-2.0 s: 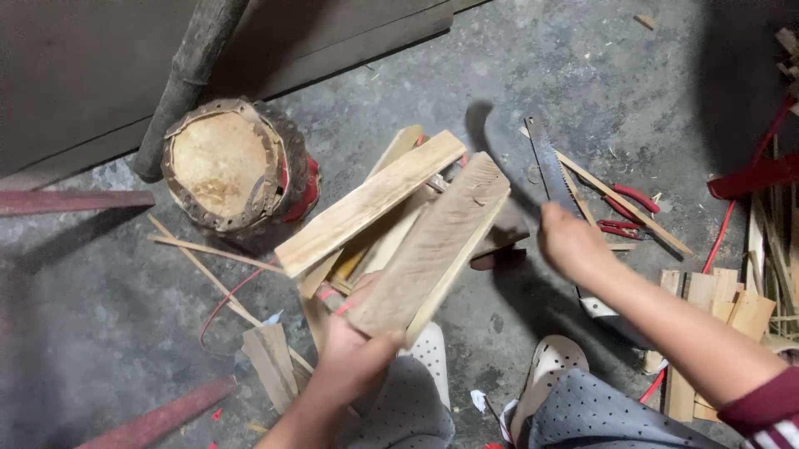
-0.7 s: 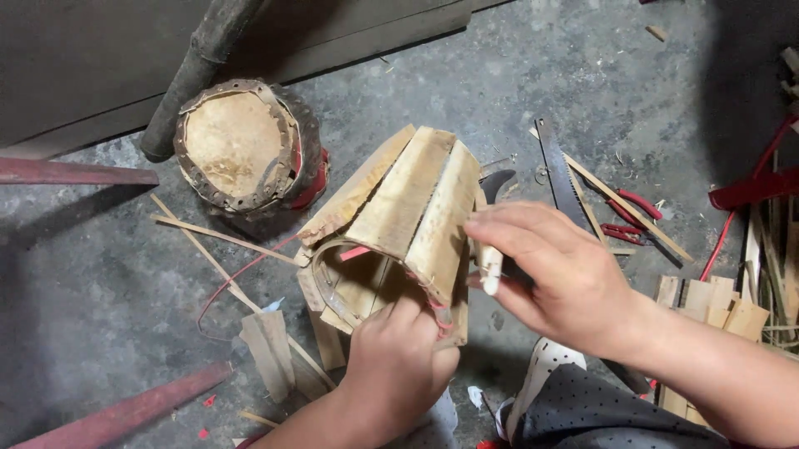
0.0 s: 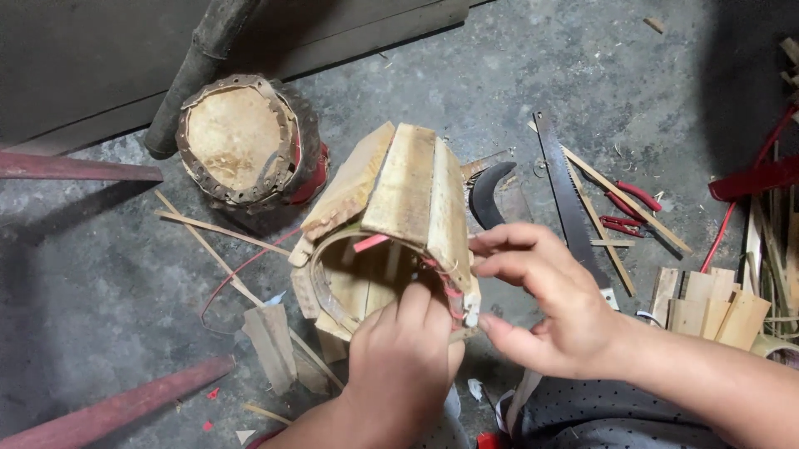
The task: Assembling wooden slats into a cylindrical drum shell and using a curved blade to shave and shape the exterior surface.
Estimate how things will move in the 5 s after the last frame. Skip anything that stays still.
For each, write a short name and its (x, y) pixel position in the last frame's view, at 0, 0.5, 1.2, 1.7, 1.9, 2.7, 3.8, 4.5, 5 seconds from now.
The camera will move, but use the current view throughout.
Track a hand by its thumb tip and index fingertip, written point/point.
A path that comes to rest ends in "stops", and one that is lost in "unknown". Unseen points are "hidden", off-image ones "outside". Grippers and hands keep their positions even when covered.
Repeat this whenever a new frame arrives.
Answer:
wooden slat drum shell: (385, 237) (375, 204) (364, 229) (394, 224) stops
orange-tinted wooden slat: (350, 181) (371, 160) (368, 186) (396, 180) stops
left hand: (452, 331)/(444, 316) (427, 265)/(424, 262) (320, 230)/(278, 199) (365, 222)/(334, 195) (367, 221)/(338, 195) (323, 250)/(314, 246) (312, 249)/(297, 244) (310, 252)/(291, 244) (320, 260)/(321, 260)
right hand: (483, 317)/(480, 265) (446, 256)/(460, 218) (430, 211)/(425, 201) (454, 201)/(451, 193) (478, 187)/(463, 188) (438, 235)/(451, 208) stops

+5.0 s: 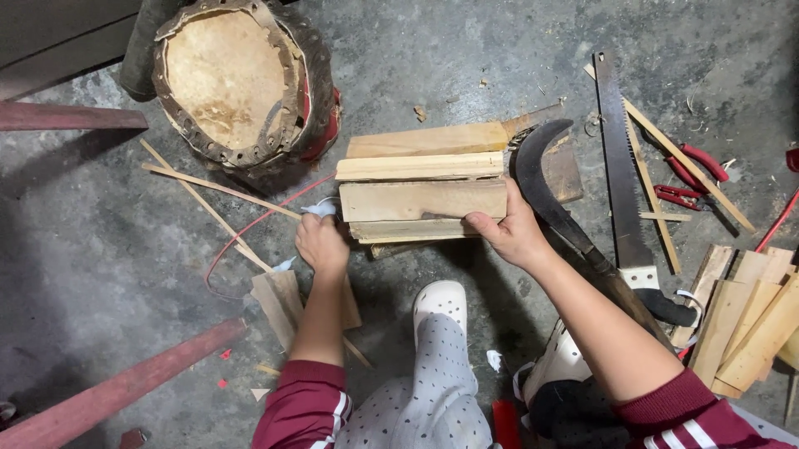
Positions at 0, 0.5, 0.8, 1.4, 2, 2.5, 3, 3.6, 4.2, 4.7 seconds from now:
wooden slat drum shell: (422, 192) (423, 192) (424, 191) (423, 192) (414, 173) (405, 165) (407, 166) (398, 164) stops
orange-tinted wooden slat: (427, 140) (427, 140) (429, 139) (428, 140) (436, 131) (441, 130) (470, 139) (467, 144) (440, 129) (426, 133)
left hand: (331, 226)/(332, 226) (336, 223)/(338, 223) (341, 232)/(336, 219) (337, 240)/(334, 225) (351, 215)/(345, 222) (413, 255)/(411, 250) (475, 266)/(469, 268) (434, 274)/(428, 273) (364, 256)/(370, 247) (370, 216)/(371, 223)
right hand: (471, 214)/(488, 181) (471, 214)/(487, 181) (472, 212)/(489, 181) (472, 213)/(489, 184) (459, 213)/(476, 188) (420, 258)/(444, 217) (476, 247)/(458, 227) (471, 184)/(486, 168) (474, 189)/(474, 155) (461, 191)/(462, 158)

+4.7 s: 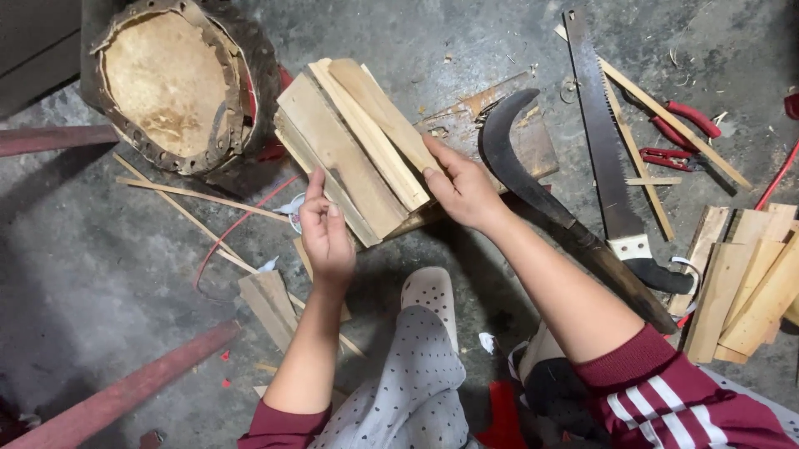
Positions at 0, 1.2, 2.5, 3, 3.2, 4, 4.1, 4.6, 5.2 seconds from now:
wooden slat drum shell: (355, 152) (354, 148) (364, 133) (366, 131) (364, 132) (362, 127) (363, 127) (371, 137) (372, 135)
orange-tinted wooden slat: (385, 116) (425, 136) (433, 124) (434, 123) (433, 124) (433, 122) (433, 122) (433, 126) (433, 129)
left hand: (330, 209)/(332, 216) (330, 211)/(330, 212) (329, 189)/(329, 190) (330, 189)/(330, 189) (329, 190)/(330, 191) (332, 188)/(334, 188) (334, 190)/(335, 190) (357, 211)/(357, 215) (351, 212)/(350, 217)
right hand: (427, 174)/(425, 138) (433, 191)/(436, 166) (398, 230)/(401, 207) (412, 217)/(408, 210) (414, 216)/(407, 210) (419, 219)/(416, 209) (423, 216)/(421, 204) (431, 206)/(434, 208) (434, 198)/(445, 178)

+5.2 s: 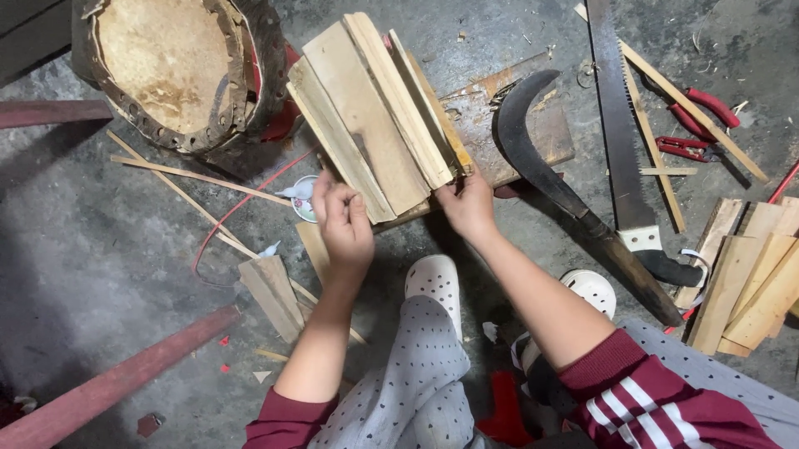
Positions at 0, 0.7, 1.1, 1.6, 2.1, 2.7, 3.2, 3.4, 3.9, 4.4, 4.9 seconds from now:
left hand: (354, 198)/(353, 202) (405, 209)/(408, 225) (408, 204)/(407, 222) (404, 206)/(405, 223) (411, 209)/(402, 221) (405, 209)/(401, 226) (403, 213)/(403, 234) (403, 214)/(404, 233) (408, 217)/(408, 231) (404, 214)/(405, 222) (410, 206)/(404, 224)
right hand: (438, 185)/(450, 164) (442, 187)/(453, 180) (440, 193)/(459, 190) (424, 206)/(433, 214) (433, 200)/(436, 197) (428, 211)/(436, 215) (426, 206)/(436, 213) (427, 205)/(438, 211) (416, 203)/(424, 210) (415, 206)/(421, 210) (454, 259)/(448, 250)

